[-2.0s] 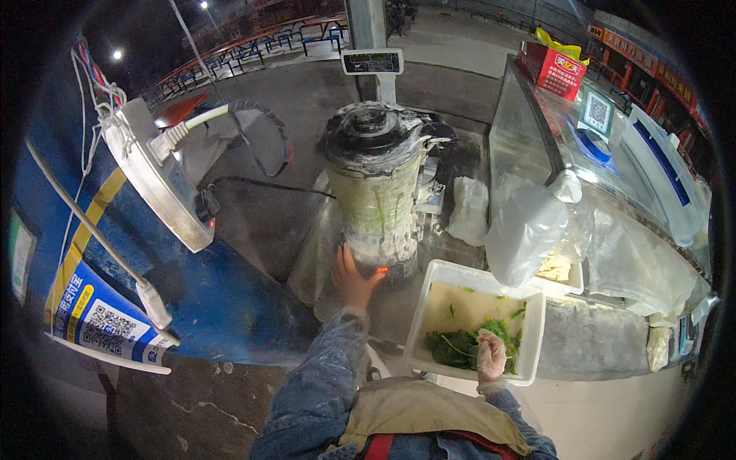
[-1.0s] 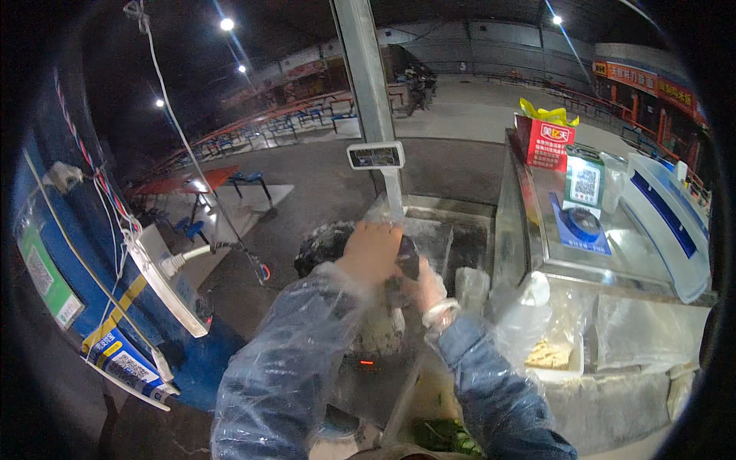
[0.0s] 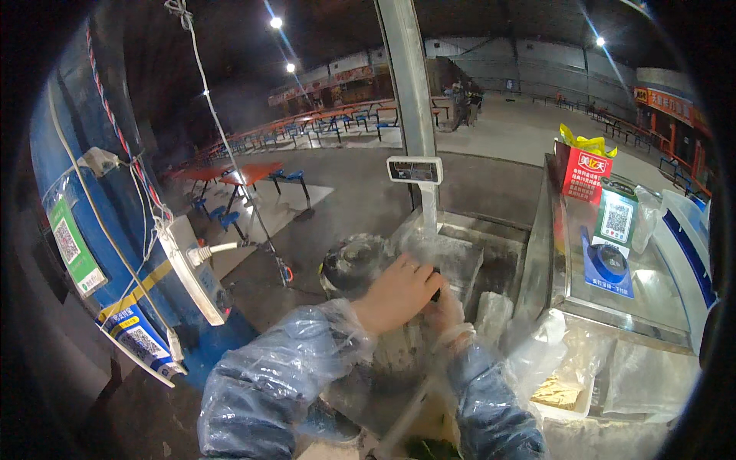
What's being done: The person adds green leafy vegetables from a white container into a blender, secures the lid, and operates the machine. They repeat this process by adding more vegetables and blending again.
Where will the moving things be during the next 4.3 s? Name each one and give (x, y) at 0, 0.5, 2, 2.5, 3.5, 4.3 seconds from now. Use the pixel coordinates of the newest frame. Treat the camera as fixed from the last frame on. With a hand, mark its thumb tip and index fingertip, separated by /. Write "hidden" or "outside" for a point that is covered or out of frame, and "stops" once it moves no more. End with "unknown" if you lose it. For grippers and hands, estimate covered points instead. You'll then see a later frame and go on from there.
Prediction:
black round blender lid: (362, 267) (367, 263) (340, 385) stops
large bunch of leafy greens: (432, 449) (432, 449) (432, 449) (479, 459) (496, 449) (503, 448)
left hand: (425, 298)/(430, 284) (387, 249)/(385, 232) (342, 418)/(332, 414) outside outside/(479, 440) (471, 447)/(503, 432)
right hand: (417, 297)/(430, 278) (420, 297)/(432, 277) (507, 457)/(515, 448) outside outside outside

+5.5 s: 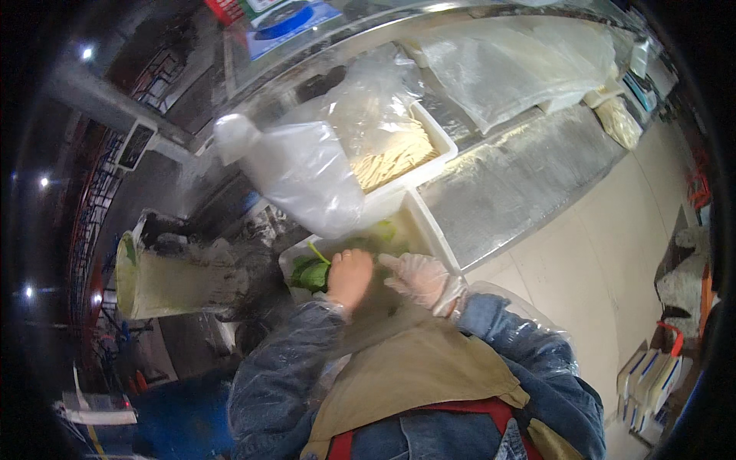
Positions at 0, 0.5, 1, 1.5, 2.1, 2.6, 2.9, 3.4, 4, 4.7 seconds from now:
large bunch of leafy greens: (325, 274) (319, 279) (318, 275) (327, 277) (372, 288) (84, 255) (133, 243) (153, 243) (154, 244) (130, 269)
left hand: (360, 267)/(360, 262) (349, 272)/(348, 266) (354, 269)/(351, 258) (358, 275)/(355, 268) (351, 309)/(344, 281) (89, 247)/(80, 238) (143, 256)/(123, 240) (172, 276)/(160, 259) (158, 268)/(157, 258) (343, 260)/(345, 253)
right hand: (394, 282)/(391, 260) (411, 268)/(405, 241) (430, 256)/(424, 241) (426, 252)/(419, 242) (422, 240)/(415, 233) (419, 239)/(416, 236) (427, 242)/(422, 232) (428, 250)/(423, 235) (430, 251)/(425, 240) (469, 269)/(466, 258)

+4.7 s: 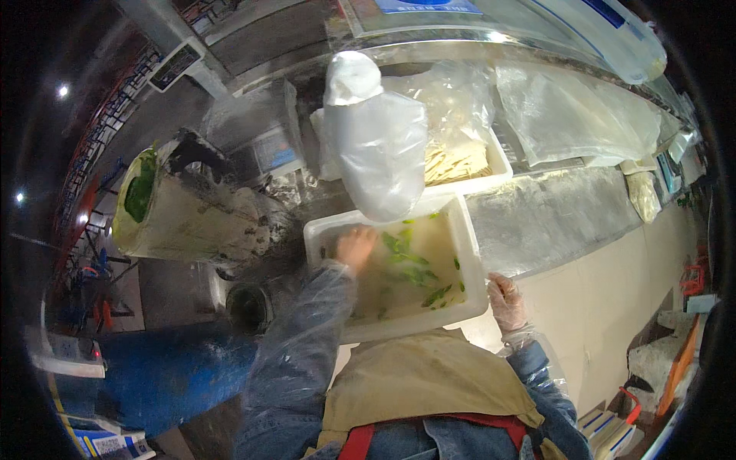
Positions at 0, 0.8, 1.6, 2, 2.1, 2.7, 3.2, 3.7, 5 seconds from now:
small handful of green leaves: hidden (400, 278) (342, 258) (141, 179) hidden hidden hidden hidden hidden
left hand: (364, 245)/(367, 238) (389, 280)/(402, 273) (315, 286)/(335, 273) (141, 202)/(137, 178) (131, 190)/(128, 169) (352, 266)/(354, 259) (375, 245)/(380, 236) (384, 258)/(382, 247) (397, 287)/(400, 284)
right hand: (489, 288)/(489, 277) (487, 302)/(488, 291) (458, 274)/(456, 267) (457, 272)/(454, 266) (465, 275)/(463, 267) (475, 294)/(472, 284) (472, 302)/(471, 293) (477, 306)/(478, 296) (470, 281)/(470, 273)

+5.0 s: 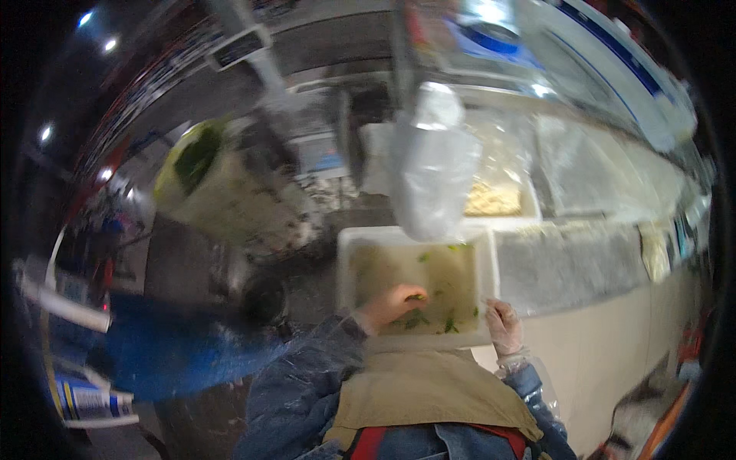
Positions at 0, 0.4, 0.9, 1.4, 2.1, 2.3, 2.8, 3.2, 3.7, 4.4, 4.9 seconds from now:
small clump of leaf scraps: (415, 298) (324, 255) (176, 149) hidden hidden hidden hidden hidden hidden hidden hidden
small clump of leaf scraps: hidden hidden hidden hidden hidden hidden (383, 294) (391, 301) (404, 312) (185, 140) hidden
left hand: (418, 306)/(420, 303) (336, 271)/(340, 261) (171, 158)/(185, 130) (176, 146)/(177, 139) (372, 305)/(378, 302) (366, 311)/(369, 310) (376, 293)/(379, 288) (379, 260)/(378, 256) (406, 305)/(411, 300) (181, 137)/(177, 137) (366, 273)/(364, 271)
right hand: (486, 312)/(486, 305) (470, 295)/(468, 287) (472, 302)/(470, 298) (471, 310)/(470, 303) (478, 330)/(477, 322) (478, 332)/(477, 323) (469, 325)/(466, 318) (471, 332)/(468, 329) (472, 327)/(470, 321) (466, 321)/(463, 320) (465, 332)/(465, 328)

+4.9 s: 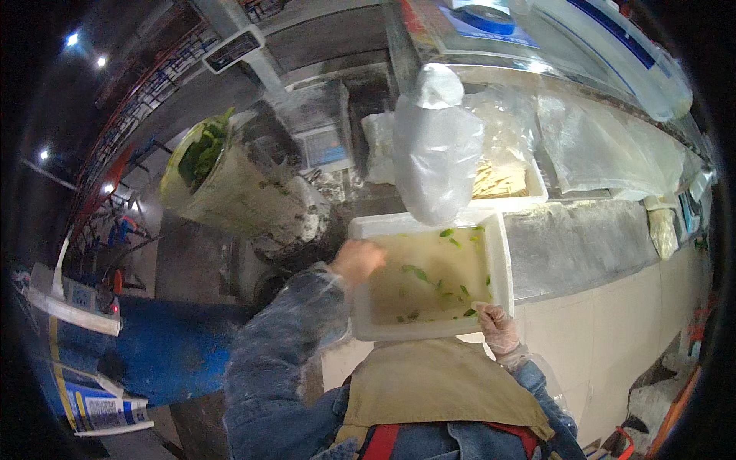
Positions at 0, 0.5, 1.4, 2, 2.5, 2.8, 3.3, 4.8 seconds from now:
left hand: (378, 262)/(375, 260) (402, 270)/(405, 268) (425, 299)/(432, 292) (455, 294)/(459, 291) (463, 321)/(467, 311) (467, 308)/(468, 299) (425, 296)/(430, 295) (437, 244)/(438, 240)
right hand: (480, 316)/(479, 312) (486, 325)/(489, 318) (484, 319)/(483, 311) (490, 322)/(491, 315) (496, 330)/(497, 322) (502, 327)/(503, 320) (490, 311)/(489, 304) (504, 335)/(503, 330)

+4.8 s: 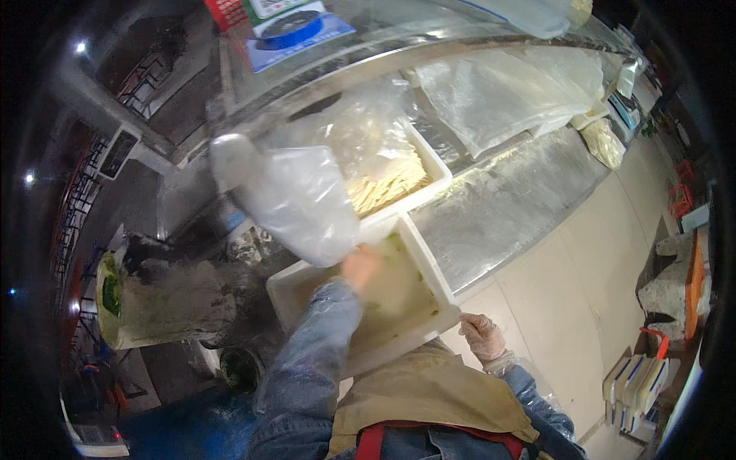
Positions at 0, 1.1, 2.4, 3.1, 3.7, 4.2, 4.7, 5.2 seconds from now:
left hand: (363, 264)/(363, 259) (406, 255)/(401, 254) (348, 296)/(347, 292) (336, 291)/(338, 285) (327, 350)/(330, 345) (354, 329)/(352, 322) (107, 304)/(101, 299) (131, 347)/(131, 348)
right hand: (464, 326)/(461, 321) (471, 320)/(468, 315) (461, 317)/(460, 310) (462, 325)/(462, 316) (448, 315)/(444, 308) (439, 302)/(438, 299) (402, 298)/(397, 296) (407, 297)/(402, 292)

